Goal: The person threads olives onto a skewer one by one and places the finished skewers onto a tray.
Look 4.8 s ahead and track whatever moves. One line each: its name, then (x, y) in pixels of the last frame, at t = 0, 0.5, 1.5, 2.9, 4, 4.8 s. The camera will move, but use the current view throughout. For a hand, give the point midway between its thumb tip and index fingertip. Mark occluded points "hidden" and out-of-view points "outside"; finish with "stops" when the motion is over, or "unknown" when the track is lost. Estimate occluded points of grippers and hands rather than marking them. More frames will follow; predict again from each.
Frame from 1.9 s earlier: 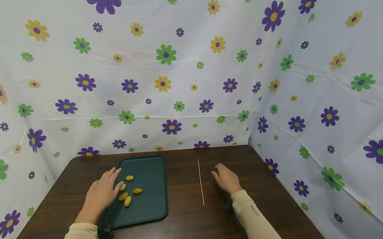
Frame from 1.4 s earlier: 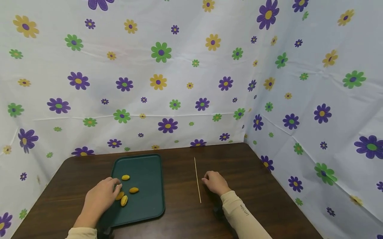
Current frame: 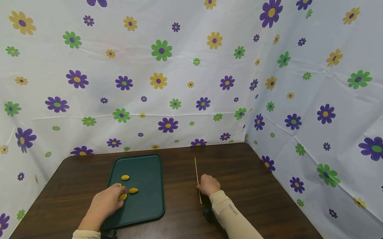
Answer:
thin wooden skewer: (197, 180) (199, 180) (200, 169) (206, 168) (204, 160) (199, 160)
yellow olive: (123, 197) (121, 192) (121, 186) (121, 183) (130, 173) (134, 170)
left hand: (123, 202) (121, 197) (122, 189) (122, 186) (128, 176) (133, 172)
right hand: (199, 189) (201, 188) (206, 182) (219, 174) (220, 162) (215, 161)

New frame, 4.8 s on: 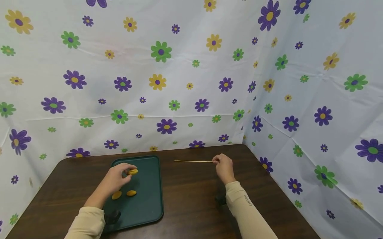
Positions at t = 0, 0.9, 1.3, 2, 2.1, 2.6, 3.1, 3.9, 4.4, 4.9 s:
thin wooden skewer: (198, 161) (194, 159) (191, 160) (187, 161) (186, 161) (184, 161) (183, 163) (178, 165) stops
yellow olive: (133, 172) (137, 168) (139, 167) (142, 167) (142, 167) (144, 167) (145, 168) (147, 168) (148, 169) (149, 171)
left hand: (131, 174) (136, 170) (138, 169) (141, 169) (141, 169) (142, 170) (144, 170) (146, 171) stops
right hand: (214, 163) (210, 160) (207, 160) (203, 160) (203, 160) (200, 161) (199, 162) (195, 164) stops

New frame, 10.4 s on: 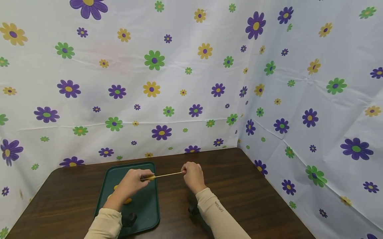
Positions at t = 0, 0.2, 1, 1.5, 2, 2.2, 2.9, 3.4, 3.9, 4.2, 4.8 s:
thin wooden skewer: (165, 175) (165, 175) (162, 177) (160, 178) (159, 178) (158, 178) (157, 179) stops
right hand: (184, 174) (183, 174) (181, 176) (179, 176) (178, 177) (177, 177) (175, 178) stops

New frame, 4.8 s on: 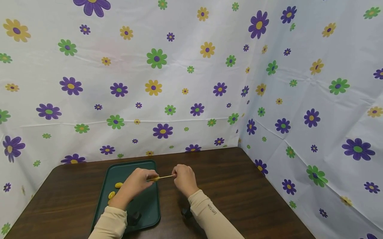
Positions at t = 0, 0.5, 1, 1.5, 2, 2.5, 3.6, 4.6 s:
yellow olive: (156, 179) (157, 179) (157, 180) (157, 179) (158, 180) (158, 180) (159, 177) (169, 177)
left hand: (154, 182) (155, 183) (156, 183) (157, 183) (157, 184) (157, 184) (145, 174) (129, 198)

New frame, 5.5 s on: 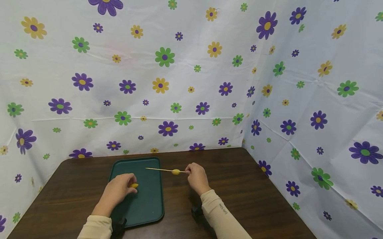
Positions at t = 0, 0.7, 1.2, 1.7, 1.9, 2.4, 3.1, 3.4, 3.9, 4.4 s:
orange-yellow olive: (134, 186) (135, 180) (137, 176) (140, 176) (141, 177) (143, 179) (144, 178) (145, 179) (147, 178) (149, 178)
left hand: (134, 190) (135, 183) (138, 180) (141, 181) (142, 181) (144, 183) (143, 181) (145, 181) (147, 181) (149, 181)

